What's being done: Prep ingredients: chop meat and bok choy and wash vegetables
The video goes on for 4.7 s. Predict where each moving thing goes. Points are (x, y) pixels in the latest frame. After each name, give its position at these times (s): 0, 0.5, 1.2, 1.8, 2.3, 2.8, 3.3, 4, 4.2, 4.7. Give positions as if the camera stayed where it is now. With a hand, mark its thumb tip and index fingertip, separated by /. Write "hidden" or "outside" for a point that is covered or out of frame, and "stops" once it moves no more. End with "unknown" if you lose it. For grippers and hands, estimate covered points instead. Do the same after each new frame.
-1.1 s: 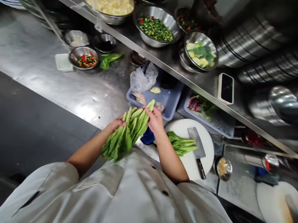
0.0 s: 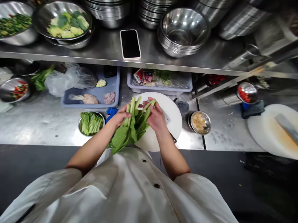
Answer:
bunch of bok choy: (129, 126) (126, 128) (119, 125) (113, 126) (113, 128) (101, 132) (108, 129) (97, 128) (104, 128) (123, 124)
right hand: (150, 105)/(148, 100) (141, 98)/(142, 102) (153, 107)/(155, 108) (130, 93)/(131, 95) (124, 104)/(128, 99) unknown

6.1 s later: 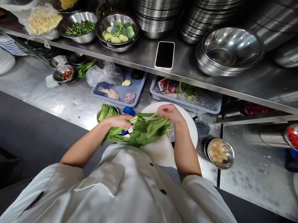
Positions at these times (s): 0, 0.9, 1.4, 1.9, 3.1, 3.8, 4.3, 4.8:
bunch of bok choy: (122, 133) (123, 127) (105, 135) (110, 144) (145, 130) (161, 135) (158, 139) (155, 140)
cleaver with black handle: (171, 134) (171, 134) (171, 134) (171, 134) (172, 131) (202, 150) (202, 153) (198, 153)
left hand: (128, 128)/(128, 127) (133, 118)/(133, 112) (118, 134)/(121, 133) (122, 139)/(123, 137) (163, 118)/(161, 112) (173, 137)/(173, 119) (163, 125)/(161, 123) (163, 131)/(165, 120)
right hand: (162, 110)/(162, 110) (133, 108)/(136, 111) unknown

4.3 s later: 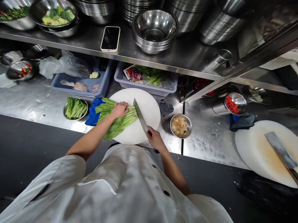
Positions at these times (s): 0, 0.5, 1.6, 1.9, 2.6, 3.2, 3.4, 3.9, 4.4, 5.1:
bunch of bok choy: (116, 118) (114, 119) (110, 115) (112, 115) (111, 116) (109, 114) (106, 113) (104, 110) (104, 110) (100, 114)
cleaver with black handle: (142, 118) (141, 119) (138, 119) (140, 119) (138, 118) (132, 111) (130, 112) (154, 133) (150, 115) (145, 106)
left hand: (127, 109)/(127, 108) (129, 114)/(132, 105) (128, 126)/(134, 112) (129, 124)/(134, 109) (131, 124)/(130, 107) (132, 124)/(130, 109) (127, 123)/(128, 109) (145, 109)/(142, 103) (148, 69)/(146, 66) (115, 124)/(116, 126)
right hand: (147, 133)/(145, 127) (145, 134)/(144, 129) (141, 135)/(139, 130) (139, 134)/(138, 129) (140, 135)/(139, 128) (135, 126)/(135, 124) (134, 127)/(134, 126) (156, 144)/(157, 147) (152, 134)/(153, 135) (126, 110)/(124, 105)

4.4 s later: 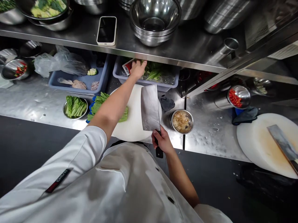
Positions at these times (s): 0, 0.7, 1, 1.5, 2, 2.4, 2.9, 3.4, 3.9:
bunch of bok choy: (105, 107) (100, 113) (117, 104) (125, 104) (125, 104) (123, 107) (118, 113) (114, 115) (105, 116)
cleaver with black handle: (151, 113) (146, 103) (146, 103) (146, 103) (146, 100) (131, 106) (119, 101) (122, 105) (133, 111)
left hand: (147, 64)/(146, 61) (115, 123)/(117, 124) (126, 116)/(119, 114) (125, 118)/(119, 105) (125, 119)/(119, 109) (123, 121)/(118, 114) (123, 121)/(116, 116) (118, 121)/(115, 115) (115, 124)/(113, 116)
right hand: (153, 131)/(154, 133) (126, 108)/(124, 102) (122, 124)/(121, 121) (126, 120)/(123, 122) (155, 116)/(155, 110) (151, 118)/(152, 118) (134, 110)/(135, 109) (134, 116)/(134, 115) (140, 123)/(145, 126)

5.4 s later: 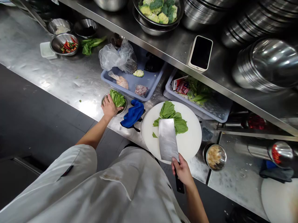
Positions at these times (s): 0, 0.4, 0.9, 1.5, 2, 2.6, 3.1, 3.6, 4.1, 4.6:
cleaver with black handle: (169, 144) (173, 145) (183, 152) (177, 142) (164, 141) (195, 146) (183, 129) stops
small steel bowl of cut greens: (115, 102) (115, 103) (110, 97) (106, 97) (106, 97) (106, 97) (106, 97) (106, 97) (105, 96) (110, 112)
cut bok choy leaf tips: (174, 118) (174, 118) (174, 118) (178, 121) (157, 121) hidden hidden hidden hidden hidden
left hand: (122, 107)/(108, 94) (121, 107)/(110, 93) (114, 98)/(98, 88) (175, 129)/(175, 115) (164, 130)/(158, 121) (184, 107)/(183, 111) (153, 121)/(159, 122) (116, 105)/(113, 102) (113, 102)/(101, 90) (115, 119)/(106, 103)
right hand: (172, 157)/(172, 160) (175, 158)/(176, 161) (182, 165)/(181, 167) (177, 148)/(177, 151) (165, 147)/(165, 147) (200, 163)/(196, 159) (160, 140)/(156, 132) (186, 104)/(190, 102) (113, 105)/(115, 103) (115, 120)/(117, 120)

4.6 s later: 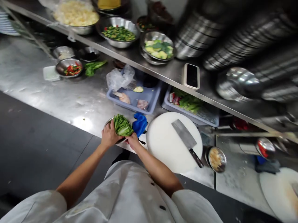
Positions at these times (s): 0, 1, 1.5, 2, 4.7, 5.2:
small steel bowl of cut greens: (118, 128) outside outside outside outside outside
left hand: (123, 134)/(114, 119) outside outside outside outside outside

